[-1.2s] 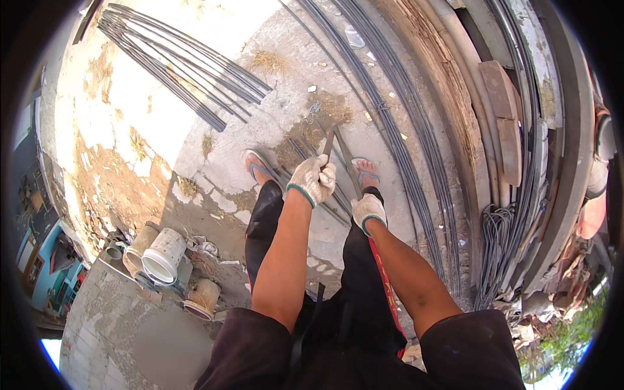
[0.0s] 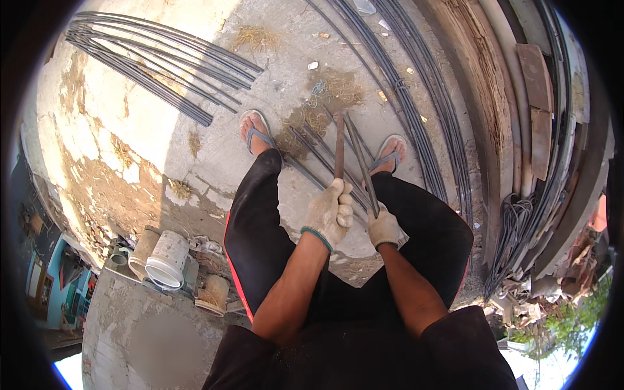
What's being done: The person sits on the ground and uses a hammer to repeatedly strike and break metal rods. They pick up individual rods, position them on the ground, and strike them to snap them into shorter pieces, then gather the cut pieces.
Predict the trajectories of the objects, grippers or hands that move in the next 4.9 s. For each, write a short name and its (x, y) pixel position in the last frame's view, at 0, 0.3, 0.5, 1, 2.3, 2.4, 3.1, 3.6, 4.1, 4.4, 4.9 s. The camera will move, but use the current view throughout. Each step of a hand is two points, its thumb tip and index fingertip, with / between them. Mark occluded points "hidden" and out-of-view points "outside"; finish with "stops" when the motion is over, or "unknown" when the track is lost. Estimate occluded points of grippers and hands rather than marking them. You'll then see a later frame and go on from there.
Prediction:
rusty metal-handled hammer: (339, 156) (346, 148) (351, 160) (327, 170) (328, 50) (295, 48) (368, 76) (348, 58) (344, 43) (334, 21) (279, 40)
short grey metal pipe: (362, 166) (379, 163) (471, 234) (398, 262) (346, 142) (335, 146) stops
long thin steel rod: hidden hidden (389, 172) (389, 172) (389, 172) (389, 172) (403, 194) (388, 185) (386, 175) (388, 166) (409, 158)
left hand: (335, 176)/(344, 184) (353, 169)/(359, 172) (359, 173)/(356, 163) (344, 165)/(335, 161) outside (303, 2)/(311, 7) (372, 87)/(364, 81) (352, 65)/(341, 57) (354, 53)/(338, 46) (348, 30)/(331, 25) (312, 3)/outside
right hand: (368, 210)/(376, 212) (388, 200)/(390, 210) (453, 234)/(450, 236) (389, 291)/(395, 290) (367, 174)/(373, 168) (382, 181)/(388, 177) (401, 201)/(406, 197) (390, 188)/(394, 186) (387, 183)/(390, 181) (388, 176)/(391, 173) (407, 174)/(411, 170)

